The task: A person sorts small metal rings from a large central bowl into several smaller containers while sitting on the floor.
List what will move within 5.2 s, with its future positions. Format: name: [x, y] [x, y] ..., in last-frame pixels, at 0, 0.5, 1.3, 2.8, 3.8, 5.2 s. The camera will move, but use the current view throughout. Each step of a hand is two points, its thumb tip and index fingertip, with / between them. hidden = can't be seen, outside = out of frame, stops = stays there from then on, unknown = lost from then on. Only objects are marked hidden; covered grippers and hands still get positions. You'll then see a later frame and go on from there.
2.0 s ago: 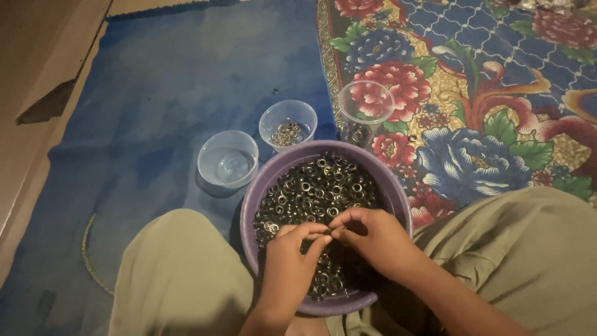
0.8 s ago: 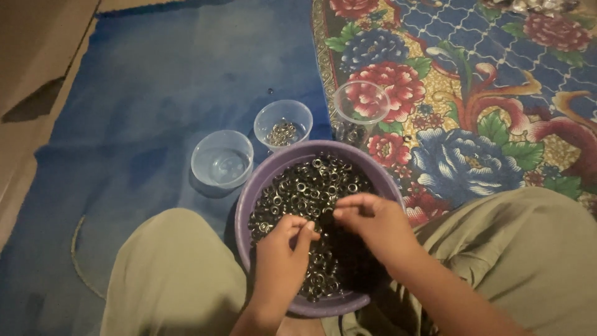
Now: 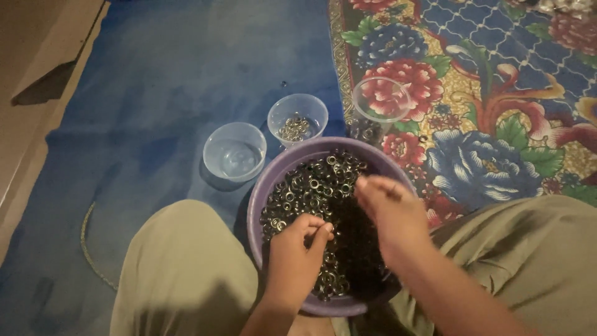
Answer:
small dark metal ring: [333, 229] [335, 222] [336, 230] [354, 195] hidden hidden
right hand: [365, 185]/[367, 182] [347, 227]/[343, 221] [341, 242]/[335, 229] [364, 205]/[362, 193] [393, 124]/[393, 112] [342, 231]/[336, 217]

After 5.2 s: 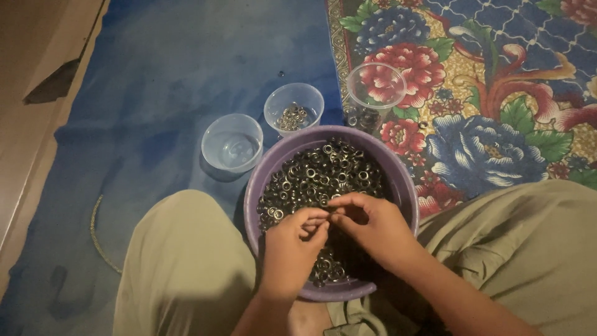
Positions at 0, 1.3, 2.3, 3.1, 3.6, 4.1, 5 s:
left hand: [324, 231]/[325, 216] [322, 224]/[324, 220] [324, 229]/[326, 221] [325, 229]/[325, 219] [326, 231]/[323, 210] [323, 232]/[320, 207] [320, 243]/[318, 221]
right hand: [337, 221]/[331, 208] [340, 217]/[336, 211] [343, 213]/[344, 208] [345, 218]/[340, 206] [369, 169]/[361, 170] [331, 214]/[325, 192] [339, 242]/[319, 220]

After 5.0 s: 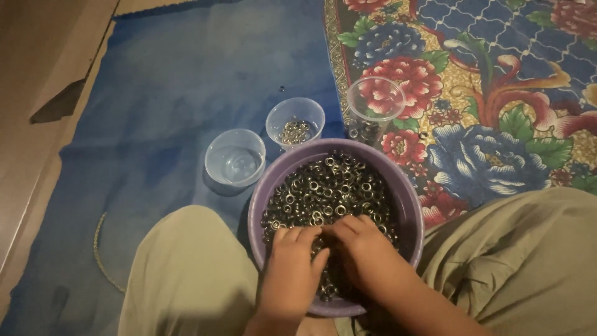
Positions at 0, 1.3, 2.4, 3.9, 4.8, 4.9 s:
small dark metal ring: hidden [331, 232] [358, 196] hidden hidden hidden
left hand: [324, 254]/[321, 232] [325, 246]/[327, 233] [325, 246]/[325, 238] [318, 244]/[321, 234] [316, 254]/[324, 238] [317, 252]/[324, 239]
right hand: [344, 253]/[323, 231] [344, 238]/[337, 230] [364, 200]/[358, 197] [374, 166]/[372, 172] [335, 252]/[323, 235] [332, 256]/[323, 236]

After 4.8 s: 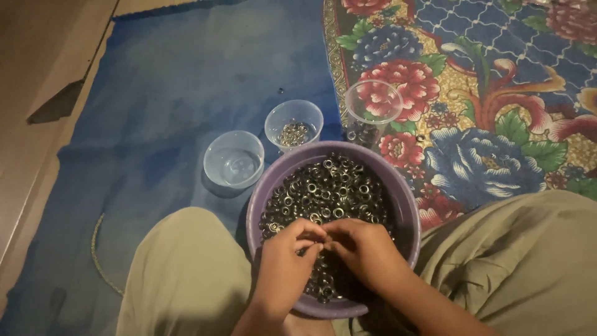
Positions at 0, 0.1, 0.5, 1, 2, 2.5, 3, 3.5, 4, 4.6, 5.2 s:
left hand: [315, 254]/[324, 238] [316, 252]/[324, 238] [311, 254]/[321, 236] [294, 253]/[311, 229] [312, 235]/[315, 220] [335, 217]/[331, 199] [333, 232]/[331, 212] [318, 237]/[321, 222] [317, 235]/[317, 226] [327, 244]/[330, 235] [332, 249]/[332, 245]
right hand: [334, 251]/[323, 235] [332, 255]/[323, 236] [339, 243]/[334, 238] [347, 245]/[334, 233] [339, 244]/[338, 239] [339, 235]/[336, 232] [346, 230]/[337, 233] [392, 131]/[386, 140] [340, 244]/[337, 221] [346, 239]/[340, 228] [348, 237]/[341, 229]

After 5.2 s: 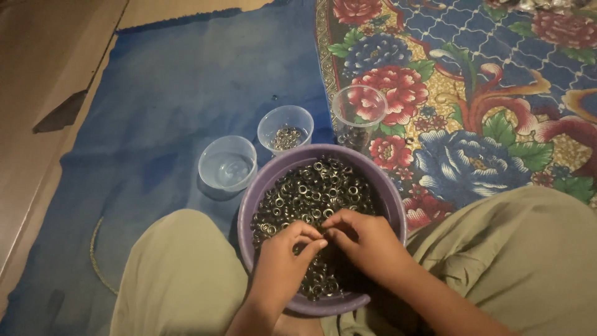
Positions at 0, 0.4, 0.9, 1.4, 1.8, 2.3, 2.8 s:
small dark metal ring: [324, 233] [322, 234] [324, 236] [324, 237] [329, 229] [328, 230] [348, 197]
left hand: [319, 247]/[319, 244] [314, 246]/[318, 234] [314, 247]/[318, 230] [318, 242]/[318, 235] [300, 205]/[304, 204] [299, 190]/[296, 178] [309, 238]/[312, 225]
right hand: [335, 237]/[329, 229] [335, 239]/[327, 233] [334, 249]/[328, 237] [334, 247]/[331, 235] [340, 240]/[329, 226] [336, 238]/[332, 231] [352, 203]/[350, 203]

